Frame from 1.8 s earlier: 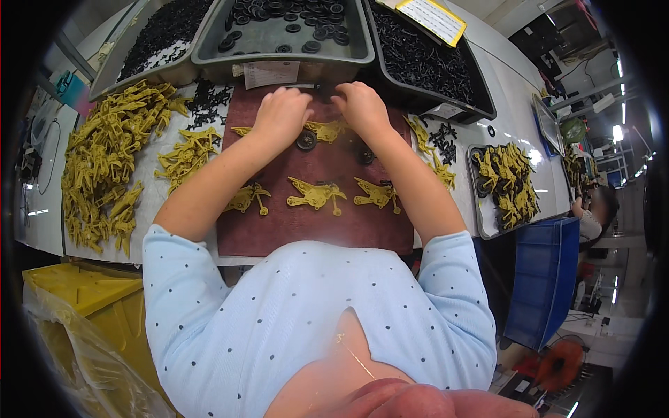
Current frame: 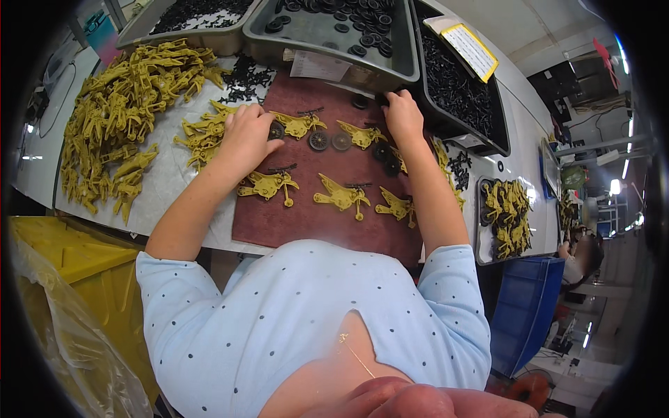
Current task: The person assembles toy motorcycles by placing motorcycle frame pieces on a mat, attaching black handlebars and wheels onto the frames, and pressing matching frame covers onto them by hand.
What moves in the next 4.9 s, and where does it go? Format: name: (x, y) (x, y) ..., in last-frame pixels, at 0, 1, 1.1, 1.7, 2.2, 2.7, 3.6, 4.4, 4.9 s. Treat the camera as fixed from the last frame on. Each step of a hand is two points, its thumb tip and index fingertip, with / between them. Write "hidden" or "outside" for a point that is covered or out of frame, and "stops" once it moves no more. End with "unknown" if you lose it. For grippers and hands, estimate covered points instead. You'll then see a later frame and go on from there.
black spoked toy wheel: hidden (432, 189) (429, 213) (406, 224) (412, 223) stops
black spoked toy wheel: hidden (386, 137) (385, 147) (379, 209) stops
left hand: (274, 140)/(272, 119) (381, 144)/(392, 121) (384, 186)/(400, 166) (368, 222)/(381, 202) (376, 218)/(380, 198) (373, 112)/(375, 100) (310, 218)/(318, 188) (314, 214)/(318, 185) (313, 212)/(318, 183)
right hand: (387, 104)/(389, 102) (438, 191)/(439, 183) (434, 213)/(434, 206) (408, 226)/(411, 222) (425, 205)/(430, 203) (394, 108)/(391, 104) (368, 234)/(366, 228) stops

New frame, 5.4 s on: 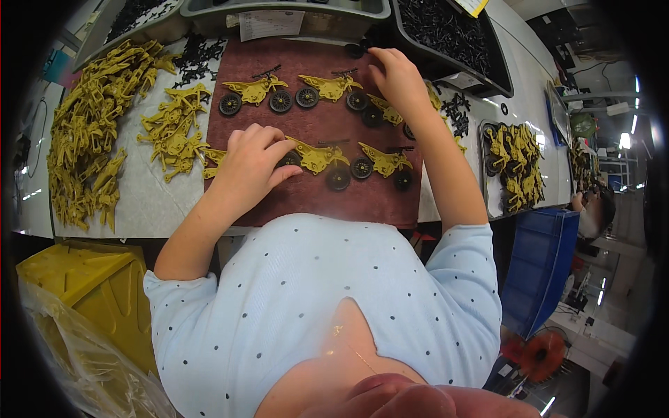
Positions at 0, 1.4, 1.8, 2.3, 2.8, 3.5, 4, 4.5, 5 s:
black spoked toy wheel: hidden (229, 136) (209, 155) (198, 155) (200, 171) (210, 178) stops
black spoked toy wheel: hidden (260, 144) (258, 173) (256, 174) (255, 176) (254, 165) (256, 178) stops
yellow motorcycle frame with handlebar: (214, 160) (214, 160) (214, 160) (214, 160) (214, 160) (214, 160) (228, 165) stops
left hand: (293, 172)/(292, 145) (240, 153)/(222, 124) (219, 163)/(206, 139) (209, 164)/(194, 140) (211, 178)/(193, 158) (223, 183)/(202, 166) (224, 182)/(203, 166) stops
right hand: (372, 66)/(369, 53) (265, 144)/(258, 124) (263, 173)/(253, 159) (263, 180)/(258, 166) (264, 179)/(258, 165) (260, 162)/(254, 151) (263, 176)/(257, 164) (262, 185)/(259, 167) (260, 184)/(263, 169)

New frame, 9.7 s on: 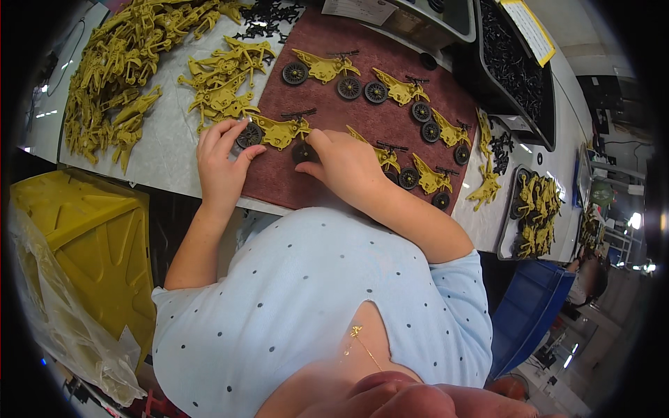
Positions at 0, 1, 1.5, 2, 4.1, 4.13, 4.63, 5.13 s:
bunch of small black plastic parts: hidden hidden hidden hidden (324, 9) (336, 20) (389, 114) (367, 116)
left hand: (260, 148)/(245, 122) (259, 150)/(241, 127) (253, 134)/(239, 114) (266, 18)/outside outside (334, 12)/(338, 4) (392, 104)/(399, 98) (375, 98)/(386, 104)
right hand: (304, 167)/(317, 148) (305, 169)/(308, 142) (384, 165)/(385, 148) (483, 196)/(483, 195) (486, 192)/(489, 184) (483, 190)/(489, 181) (400, 144)/(422, 114) (379, 143)/(390, 126)

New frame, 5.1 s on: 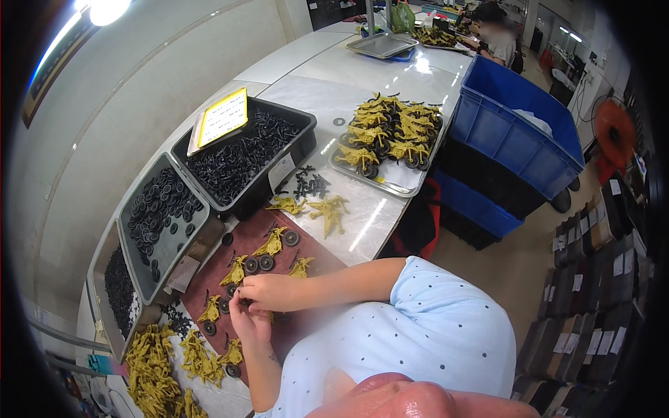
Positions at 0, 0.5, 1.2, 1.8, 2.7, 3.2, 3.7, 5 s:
bunch of small black plastic parts: (245, 303) (250, 304) (248, 305) (247, 305) (247, 306) (246, 304) (248, 316) (239, 293)
small black plastic part: hidden hidden (242, 293) (327, 197) (337, 197) (347, 190) (354, 194) (343, 186)
left hand: (235, 294)/(240, 288) (238, 293)/(244, 290) (238, 294)/(242, 293) (236, 293)/(240, 292) (235, 290)/(240, 289) (233, 288)/(238, 287) (233, 301)/(237, 297) (227, 280)/(233, 285)
right hand: (254, 308)/(245, 298) (251, 298)/(249, 292) (248, 293)/(249, 289) (324, 204)/(324, 200) (337, 196)/(338, 194) (345, 189)/(346, 188) (353, 193)/(355, 192) (344, 188)/(342, 182)

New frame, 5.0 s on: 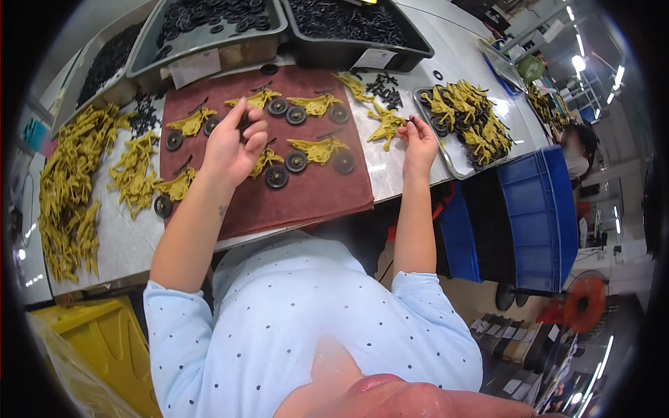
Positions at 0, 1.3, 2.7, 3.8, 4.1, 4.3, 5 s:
bunch of small black plastic parts: (244, 123) hidden hidden hidden hidden hidden (299, 140)
small black plastic part: (409, 120) (376, 160) (336, 161) (335, 163) (341, 161) (337, 162) hidden
left hand: (244, 101)/(247, 110) (316, 163)/(306, 157) (306, 162)/(320, 153) (311, 164)/(312, 164) (310, 165)/(310, 165) (310, 165)/(310, 165) (299, 104)/(316, 125)
right hand: (409, 121)/(409, 116) (378, 161)/(376, 154) (337, 168)/(338, 160) (338, 167)/(340, 160) (342, 170)/(345, 160) (339, 168)/(341, 161) (319, 167)/(327, 139)

